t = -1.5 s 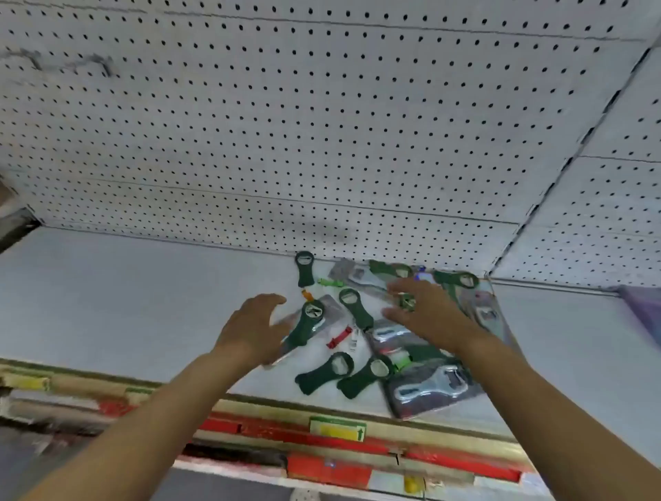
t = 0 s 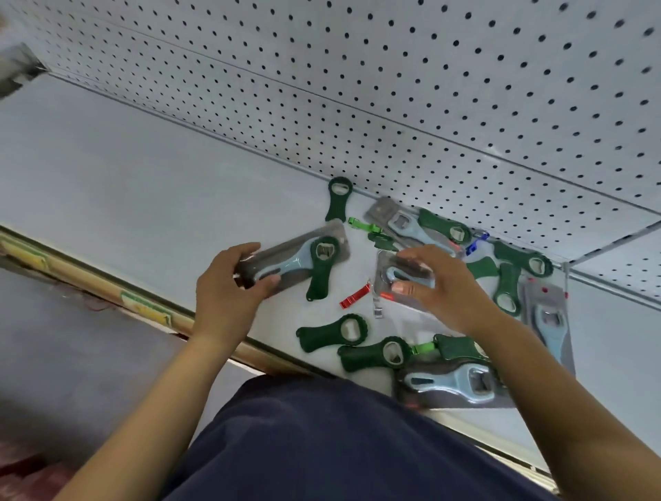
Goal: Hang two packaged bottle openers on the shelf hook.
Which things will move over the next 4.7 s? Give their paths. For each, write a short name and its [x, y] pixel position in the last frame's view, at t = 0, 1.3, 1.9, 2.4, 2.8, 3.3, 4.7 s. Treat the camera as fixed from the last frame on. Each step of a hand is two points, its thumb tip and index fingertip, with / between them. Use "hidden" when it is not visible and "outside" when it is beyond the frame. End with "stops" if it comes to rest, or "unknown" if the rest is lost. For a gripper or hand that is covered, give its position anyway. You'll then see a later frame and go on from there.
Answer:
packaged light-blue bottle opener: [292, 259] outside outside outside outside outside outside
packaged light-blue bottle opener: [407, 279] [122, 283] outside outside outside outside outside
left hand: [277, 274]/[258, 246] outside outside outside outside outside outside
right hand: [392, 290]/[395, 261] [146, 252]/[177, 244] outside outside outside outside outside

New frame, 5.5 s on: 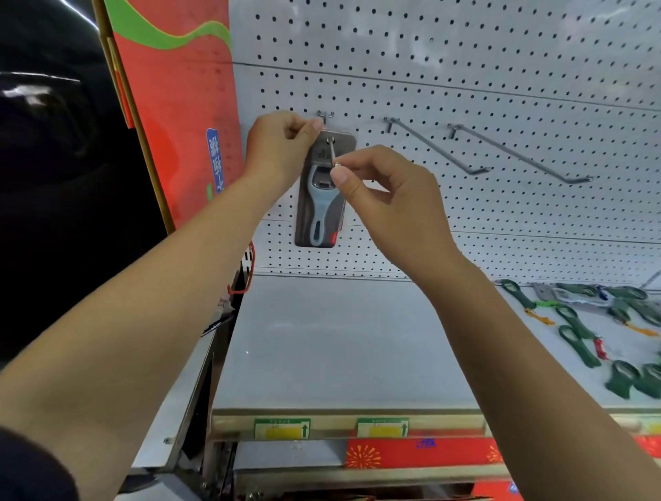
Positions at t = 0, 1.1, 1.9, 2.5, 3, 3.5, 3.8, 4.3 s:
packaged light-blue bottle opener: [322, 190] [325, 162] [327, 144] stops
left hand: [320, 120]/[316, 140] [314, 112]/[302, 105] [436, 328]/[421, 295] outside/[645, 377] outside outside outside outside
right hand: [340, 173]/[338, 168] [349, 186]/[350, 150] [498, 358]/[512, 330] outside outside outside outside outside

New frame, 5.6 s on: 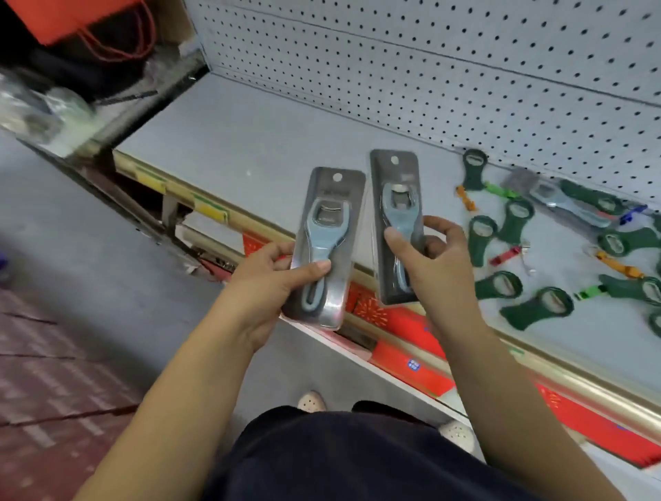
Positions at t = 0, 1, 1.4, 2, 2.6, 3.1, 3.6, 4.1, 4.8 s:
packaged light-blue bottle opener: [325, 246] [9, 48] outside outside outside outside outside outside outside
packaged light-blue bottle opener: [398, 225] [95, 19] outside outside outside outside outside hidden hidden
left hand: [328, 268]/[317, 251] [6, 30]/[17, 37] outside outside outside outside outside outside outside
right hand: [391, 228]/[422, 218] [65, 7]/outside outside outside outside outside outside outside outside

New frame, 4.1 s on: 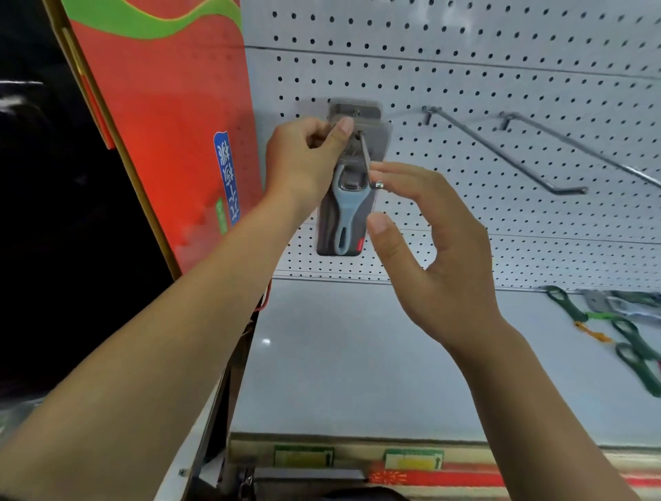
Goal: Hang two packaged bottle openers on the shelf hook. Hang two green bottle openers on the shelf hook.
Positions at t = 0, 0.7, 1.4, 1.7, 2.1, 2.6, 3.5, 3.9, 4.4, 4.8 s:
packaged light-blue bottle opener: [349, 191] [347, 164] stops
packaged light-blue bottle opener: [623, 306] [623, 306] [623, 306] [623, 306] [623, 306] [623, 306] [623, 306] [623, 306] [632, 311] [638, 301]
left hand: [350, 121]/[346, 145] [344, 102]/[332, 121] [349, 335]/[343, 303] [391, 396]/[383, 358] [541, 477]/[520, 428] outside/[650, 459] outside/[638, 323] [645, 300]/[593, 304] outside/[584, 298] [647, 291]/[613, 292]
right hand: [381, 212]/[379, 182] [373, 229]/[381, 177] [410, 343]/[424, 305] [461, 419]/[474, 382] [619, 498]/[621, 458] outside outside outside outside outside

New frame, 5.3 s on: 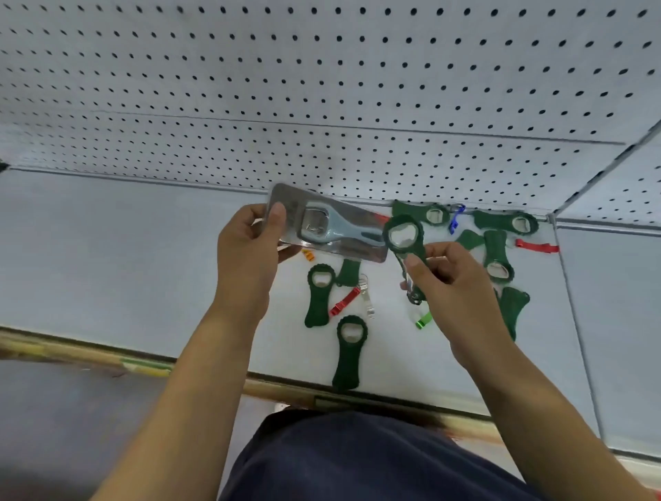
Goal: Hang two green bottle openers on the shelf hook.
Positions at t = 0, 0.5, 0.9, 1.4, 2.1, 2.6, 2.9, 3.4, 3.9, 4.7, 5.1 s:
packaged light-blue bottle opener: [328, 223] [90, 286] outside outside outside outside outside outside stops
green bottle opener: [408, 254] [199, 265] outside outside outside outside outside outside outside outside outside
left hand: [277, 208]/[286, 213] [50, 232]/[46, 239] outside outside outside outside outside outside outside outside outside
right hand: [409, 256]/[414, 256] [196, 272]/[204, 267] outside outside outside outside outside outside outside outside outside

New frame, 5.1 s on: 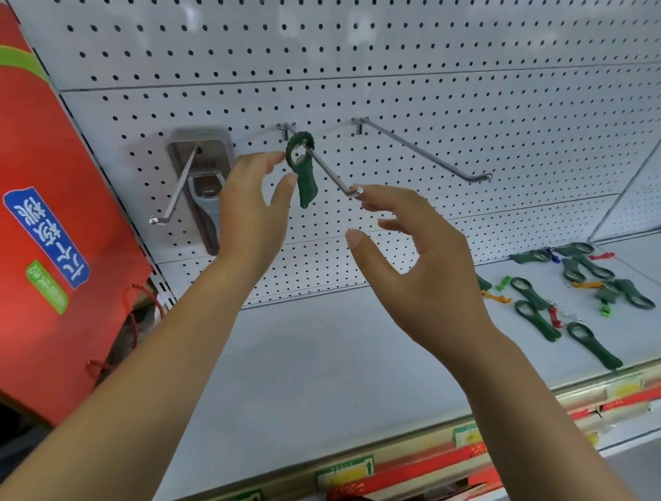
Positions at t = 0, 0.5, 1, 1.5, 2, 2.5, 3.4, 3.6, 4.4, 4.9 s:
green bottle opener: [594, 345] [594, 345] [594, 345] [594, 345] [591, 338] [592, 326] [493, 261] [472, 272] [370, 208] [338, 207]
green bottle opener: [537, 319] [537, 319] [537, 319] [537, 319] [537, 319] [534, 330] [416, 263] [380, 267] [325, 275] [345, 262]
left hand: [291, 174]/[285, 158] [355, 319]/[349, 292] [466, 362]/[459, 337] [541, 329]/[525, 307] [550, 329]/[518, 299] [524, 313]/[516, 313] [386, 243]/[389, 235] [347, 246]/[346, 237] [285, 255]/[285, 242] [314, 235]/[314, 217]
right hand: [356, 233]/[357, 191] [441, 331]/[443, 304] [559, 380]/[561, 361] [597, 350]/[607, 338] [592, 350]/[600, 342] [593, 335]/[600, 334] [490, 271]/[500, 261] [475, 283]/[478, 269] [380, 217]/[380, 204] [382, 207]/[382, 194]

